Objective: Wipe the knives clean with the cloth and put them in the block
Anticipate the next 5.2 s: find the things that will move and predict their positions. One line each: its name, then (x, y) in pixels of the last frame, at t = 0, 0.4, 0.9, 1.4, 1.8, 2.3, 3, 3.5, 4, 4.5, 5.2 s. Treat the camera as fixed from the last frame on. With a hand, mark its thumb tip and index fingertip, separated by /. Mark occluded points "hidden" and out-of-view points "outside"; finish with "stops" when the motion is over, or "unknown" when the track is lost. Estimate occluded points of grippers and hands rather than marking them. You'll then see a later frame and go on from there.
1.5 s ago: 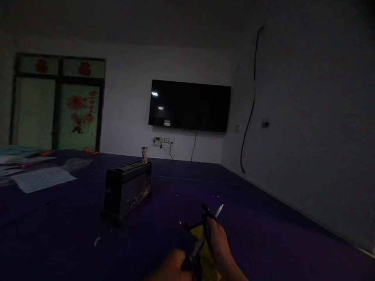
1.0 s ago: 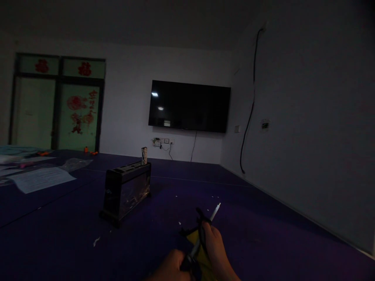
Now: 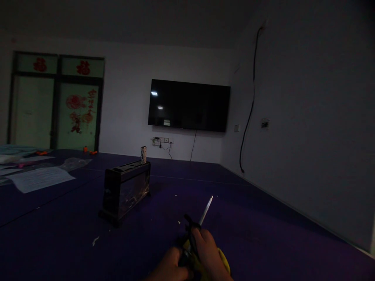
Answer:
black-handled knife: (199, 226) (201, 224) (196, 242) (200, 224) (198, 225) (196, 227) (193, 241) (198, 223) (198, 224) (193, 240) (199, 223)
left hand: (188, 277)/(189, 261) (193, 277)/(194, 267) (195, 279)/(191, 278) (190, 279)/(191, 261) (188, 275)/(189, 261) (190, 271)/(189, 255) (194, 278)/(195, 278) (187, 275)/(189, 262) (193, 275)/(192, 269) (194, 276)/(196, 275) (193, 275)/(193, 269)
right hand: (194, 227)/(191, 237) (196, 224)/(195, 236) (201, 219)/(198, 230) (195, 225)/(191, 237) (191, 229)/(191, 241) (190, 232)/(191, 245) (196, 221)/(197, 238) (191, 226)/(191, 240) (193, 227)/(193, 240) (197, 220)/(198, 236) (193, 226)/(191, 239)

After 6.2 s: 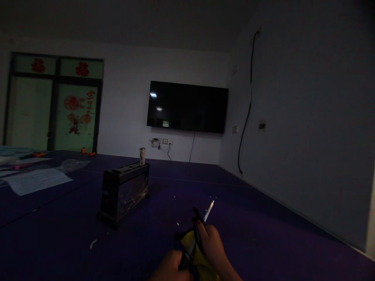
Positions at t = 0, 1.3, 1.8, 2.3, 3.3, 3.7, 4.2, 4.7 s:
black-handled knife: (194, 242) (200, 225) (194, 243) (199, 225) (195, 226) (197, 227) (200, 223) (159, 165)
left hand: (196, 280)/(198, 277) (195, 275)/(198, 274) (197, 277)/(196, 276) (190, 274)/(188, 263) (191, 272)/(189, 258) (193, 271)/(193, 261) (195, 273)/(192, 269) (158, 188)/(157, 193)
right hand: (198, 221)/(200, 237) (194, 225)/(196, 240) (197, 222)/(197, 238) (192, 227)/(192, 242) (189, 233)/(192, 246) (190, 230)/(192, 244) (193, 224)/(194, 242) (194, 228)/(194, 244)

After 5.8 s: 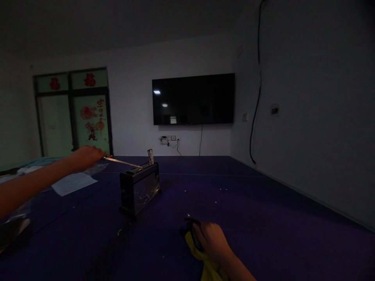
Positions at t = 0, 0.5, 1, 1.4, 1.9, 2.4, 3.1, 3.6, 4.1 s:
black-handled knife: (114, 161) (138, 143) (144, 156) (143, 156) (142, 156) (142, 156) (150, 140) (191, 144) (233, 150)
yellow and grey cloth: (198, 249) (196, 243) (195, 241) (194, 242) (193, 245) stops
black knife block: (139, 188) (139, 188) (139, 188) (139, 188) (139, 188) (142, 186) (153, 175) (192, 188) (237, 187)
left hand: (96, 157)/(100, 158) (137, 134)/(140, 136) (146, 153)/(150, 156) (144, 163)/(148, 166) (127, 166)/(108, 164) (136, 174)/(119, 171) (139, 162)/(126, 155) (166, 168)/(160, 156) (147, 159)/(153, 165)
right hand: (195, 223)/(198, 234) (195, 224)/(196, 232) (195, 225)/(194, 229) (195, 226)/(193, 228) (191, 231)/(192, 232) (184, 238)/(186, 224) (198, 206)/(202, 191) (215, 174)/(211, 166) (242, 181)/(272, 176)

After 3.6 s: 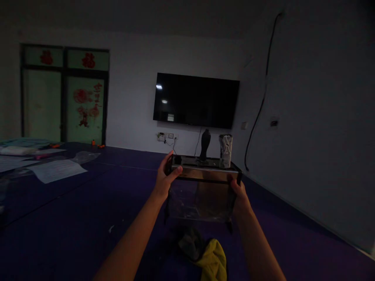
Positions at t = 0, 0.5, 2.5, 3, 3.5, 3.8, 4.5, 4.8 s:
black-handled knife: (205, 145) (243, 156) (249, 168) stops
yellow and grey cloth: (204, 252) (204, 252) (238, 226) (277, 242) (276, 250) stops
black knife block: (202, 191) (244, 194) (250, 203) stops
left hand: (181, 168)/(173, 153) (160, 155)/(164, 163) (165, 166)/(162, 158) (166, 167)/(164, 161) (179, 165)/(179, 175) (228, 230)/(217, 223) (235, 251)/(221, 218) (228, 249)/(221, 227)
right hand: (231, 179)/(223, 170) (252, 189)/(282, 187) (243, 187)/(241, 187) (276, 204)/(280, 213) (257, 177)/(258, 182) (211, 185)/(190, 183) (190, 198)/(187, 218) (188, 198)/(186, 219)

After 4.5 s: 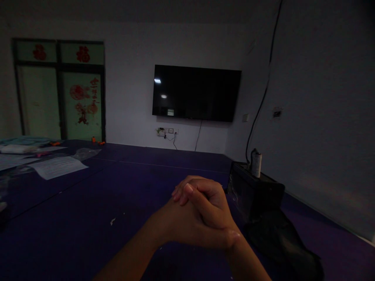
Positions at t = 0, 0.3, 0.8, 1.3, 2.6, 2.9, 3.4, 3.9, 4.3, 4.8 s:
left hand: (236, 242)/(220, 209) (227, 239)/(220, 217) (226, 240)/(216, 226) (229, 244)/(217, 227) (219, 245)/(217, 241) (218, 249)/(213, 245) (216, 246)/(214, 241) (214, 245)/(215, 240) (215, 244)/(216, 240) (205, 234)/(220, 229)
right hand: (186, 188)/(183, 209) (184, 187)/(181, 209) (184, 188)/(182, 208) (183, 192)/(179, 210) (179, 222)/(166, 221) (179, 224)/(168, 226) (180, 223)/(170, 224) (181, 223)/(171, 222) (182, 224)/(175, 228) (186, 231)/(168, 204)

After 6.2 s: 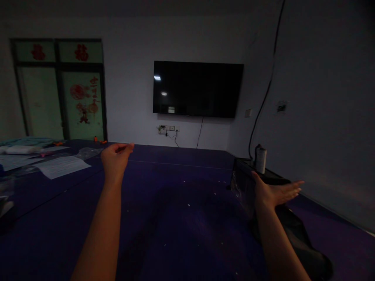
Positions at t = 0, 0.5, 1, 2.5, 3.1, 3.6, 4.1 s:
black-handled knife: (257, 151) (257, 151) (246, 147) hidden hidden (149, 144) (149, 144)
yellow and grey cloth: (298, 240) (298, 240) (298, 240) (298, 240) (288, 230) (281, 222) (212, 194)
black knife block: (255, 188) (255, 189) (245, 184) hidden hidden (146, 174) (146, 174)
left hand: (133, 145)/(130, 147) (133, 142)/(133, 148) (146, 144)/(145, 151) unknown
right hand: (250, 172)/(302, 185) (254, 174)/(296, 183) (253, 168)/(281, 166) unknown

